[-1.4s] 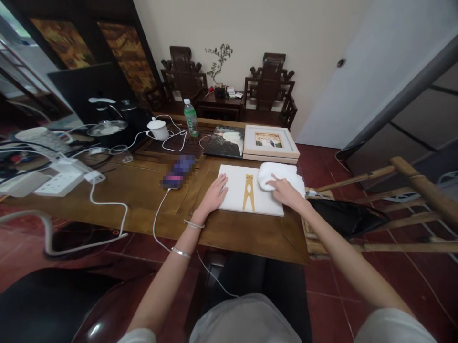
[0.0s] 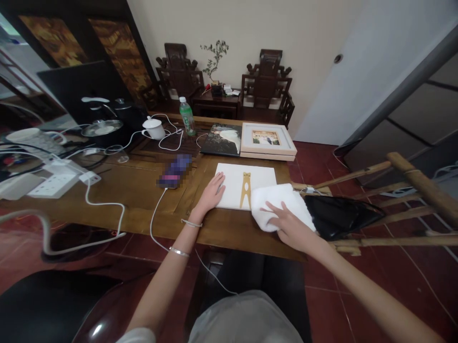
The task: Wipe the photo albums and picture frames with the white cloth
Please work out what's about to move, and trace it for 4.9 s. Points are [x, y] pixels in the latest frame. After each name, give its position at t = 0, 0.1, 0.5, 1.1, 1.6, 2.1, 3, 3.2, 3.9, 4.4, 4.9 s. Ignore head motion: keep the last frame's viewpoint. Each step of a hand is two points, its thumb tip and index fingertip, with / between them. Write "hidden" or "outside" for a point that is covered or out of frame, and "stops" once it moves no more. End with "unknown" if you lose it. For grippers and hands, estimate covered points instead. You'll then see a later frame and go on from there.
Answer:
white cloth: [281, 207] [280, 205] [274, 171] [277, 190] [273, 187] [262, 182] [258, 170] [257, 165] [253, 204] [254, 175] [251, 200]
right hand: [286, 229]/[267, 229] [286, 227]/[267, 227] [273, 182]/[260, 181] [279, 208]/[263, 205] [272, 201]/[257, 196] [257, 198]/[244, 193] [251, 182]/[239, 178] [251, 174]/[240, 171] [244, 226]/[234, 224] [245, 184]/[235, 179] [244, 218]/[233, 216]

